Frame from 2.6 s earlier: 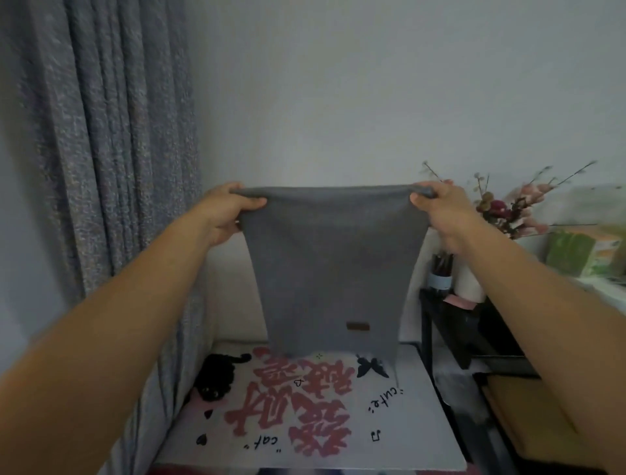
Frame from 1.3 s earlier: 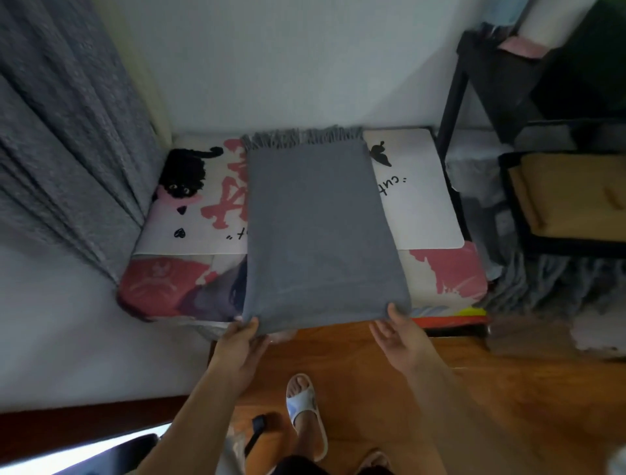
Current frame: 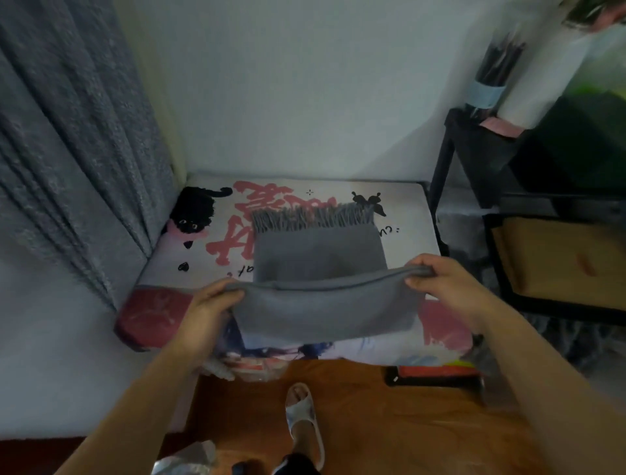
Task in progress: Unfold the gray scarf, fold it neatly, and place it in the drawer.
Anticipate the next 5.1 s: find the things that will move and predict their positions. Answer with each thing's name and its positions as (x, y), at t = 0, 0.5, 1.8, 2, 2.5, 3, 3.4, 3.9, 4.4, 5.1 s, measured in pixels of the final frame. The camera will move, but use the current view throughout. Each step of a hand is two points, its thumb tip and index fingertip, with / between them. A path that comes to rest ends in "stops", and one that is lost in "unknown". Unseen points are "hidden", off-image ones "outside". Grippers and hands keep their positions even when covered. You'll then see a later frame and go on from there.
gray fringed scarf: (323, 289) (319, 259) (321, 253) (316, 256) (315, 253) (316, 256) (314, 257) (307, 249) (317, 316) (280, 279)
left hand: (248, 294)/(252, 295) (262, 264)/(263, 276) (315, 257)/(302, 236) (307, 258)/(292, 236) (264, 280)/(252, 287) (277, 292)/(279, 302) (266, 306)/(255, 291) (252, 278)/(257, 271) (224, 229)/(232, 217) (330, 344)/(335, 321)
right hand: (406, 280)/(404, 280) (366, 236)/(373, 244) (341, 229)/(347, 214) (334, 243)/(341, 225) (312, 281)/(315, 268) (318, 322)/(317, 286) (331, 309)/(333, 277) (372, 268)/(367, 265) (412, 247)/(403, 236) (331, 265)/(332, 277)

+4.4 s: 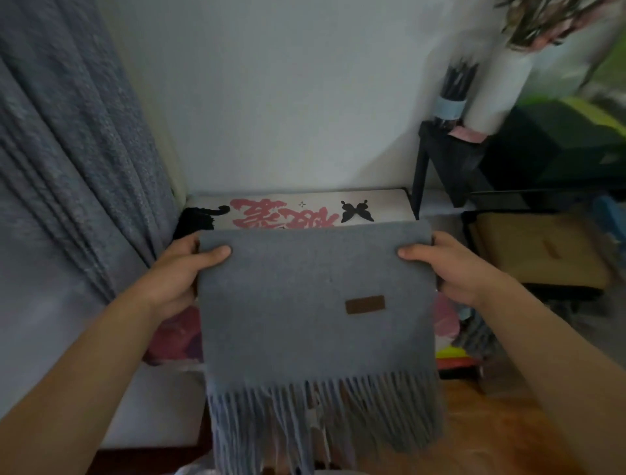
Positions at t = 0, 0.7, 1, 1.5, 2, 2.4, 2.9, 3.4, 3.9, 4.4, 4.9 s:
gray fringed scarf: (318, 318) (281, 291) (295, 303) (331, 297) (333, 296) (324, 244) (307, 221) (289, 218) (260, 256) (243, 248) (270, 278)
left hand: (231, 248)/(237, 237) (332, 346)/(335, 324) (306, 262)/(311, 249) (317, 264)/(321, 254) (304, 250)/(304, 261) (270, 214)/(285, 212) (250, 200)/(256, 193) (281, 215)/(290, 226) (252, 208)/(255, 200) (225, 184)/(232, 178) (261, 217)/(268, 208)
right hand: (396, 252)/(387, 243) (327, 273)/(329, 285) (331, 313)/(338, 320) (394, 287)/(397, 277) (377, 281)/(390, 288) (387, 224)/(394, 227) (378, 195)/(375, 185) (290, 214)/(302, 207) (282, 229)/(276, 197) (270, 211)/(286, 196) (291, 258)/(292, 235)

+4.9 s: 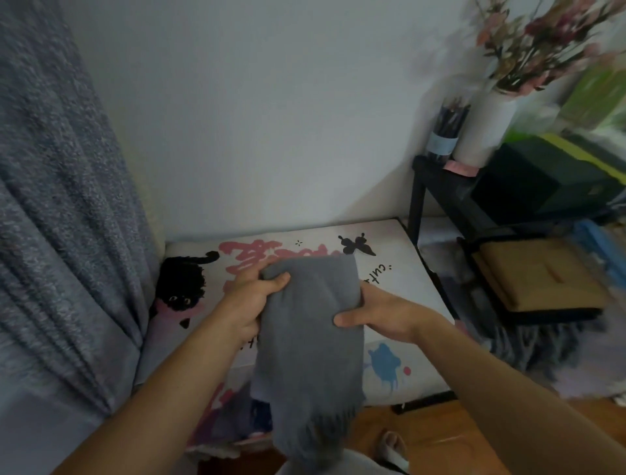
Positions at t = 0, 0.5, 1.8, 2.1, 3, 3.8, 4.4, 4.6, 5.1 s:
gray fringed scarf: (311, 348) (345, 285) (322, 329) (317, 324) (550, 364) (569, 348) (543, 278) (508, 267) (520, 266)
left hand: (291, 276)/(295, 264) (291, 237)/(308, 206) (276, 331)/(275, 328) (296, 303)/(291, 305) (589, 317)/(588, 307) outside (549, 261)/(543, 258) (511, 259)/(499, 262) (560, 266)/(544, 245)
right hand: (335, 322)/(324, 292) (368, 269)/(364, 251) (347, 303)/(345, 283) (352, 311)/(361, 282) outside/(618, 351) outside outside (596, 268)/(597, 253) (566, 263)/(561, 244)

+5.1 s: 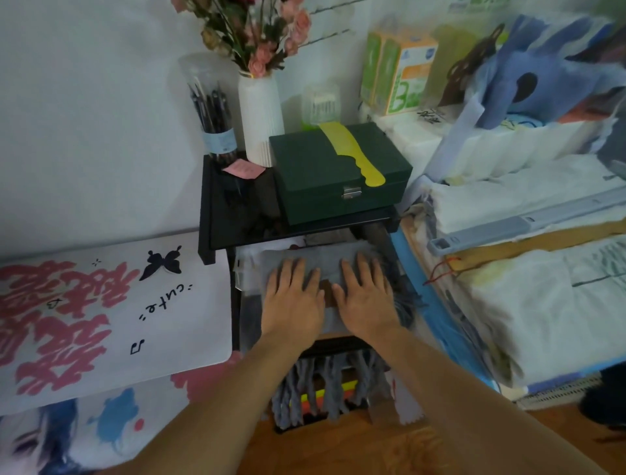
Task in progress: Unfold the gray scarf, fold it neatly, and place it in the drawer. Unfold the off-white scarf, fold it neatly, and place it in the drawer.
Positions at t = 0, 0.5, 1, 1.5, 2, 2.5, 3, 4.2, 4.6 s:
left hand: (320, 289)/(315, 262) (316, 281)/(302, 256) (282, 275)/(259, 264) (217, 376)/(234, 376) outside outside outside unknown
right hand: (335, 283)/(345, 258) (353, 277)/(365, 261) (344, 282)/(356, 262) (260, 379)/(262, 359) outside outside outside unknown

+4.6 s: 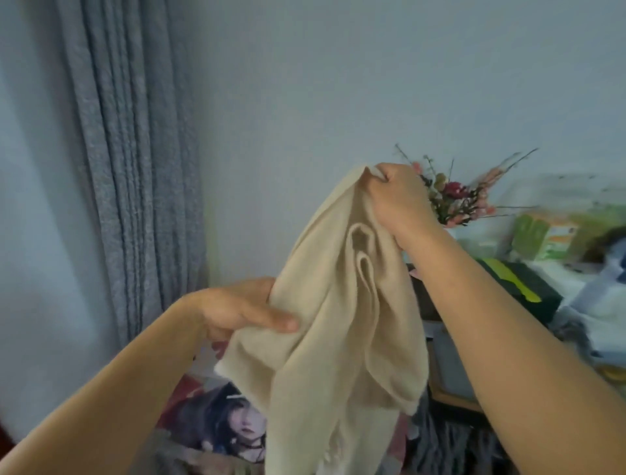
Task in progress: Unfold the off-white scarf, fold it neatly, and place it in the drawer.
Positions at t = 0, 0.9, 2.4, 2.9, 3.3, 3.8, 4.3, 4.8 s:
off-white fringed scarf: (337, 333) (323, 132) (283, 374) (286, 366) (304, 354) (337, 356) (399, 341) (355, 344)
left hand: (297, 331)/(313, 316) (197, 119)/(196, 123) (217, 342)/(218, 330) (306, 405)/(315, 387) (322, 401)/(319, 377) (414, 376)/(397, 341) (406, 359)/(406, 334) (364, 311)/(383, 313)
right hand: (369, 173)/(384, 189) (366, 133)/(360, 125) (314, 396)/(319, 380) (374, 401)/(390, 393) (440, 334)/(439, 337) (488, 275)/(475, 268) (547, 238)/(546, 229) (490, 412)/(481, 386)

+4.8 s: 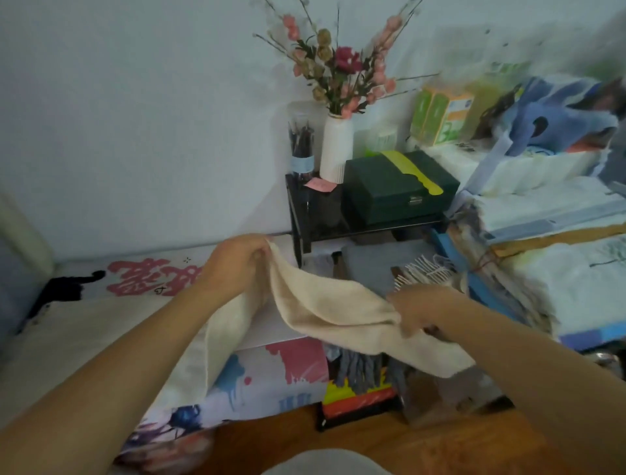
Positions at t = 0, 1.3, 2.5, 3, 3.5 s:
off-white fringed scarf: (249, 299) (236, 301) (218, 305) (284, 225) (308, 309)
left hand: (248, 259)/(273, 257) (200, 264)/(231, 236) (137, 271)/(166, 237) (260, 249)/(285, 228) (312, 338)/(313, 308)
right hand: (401, 326)/(390, 300) (369, 298)/(372, 280) (407, 298)/(399, 290) (545, 71)/(563, 38) (552, 227)/(546, 221)

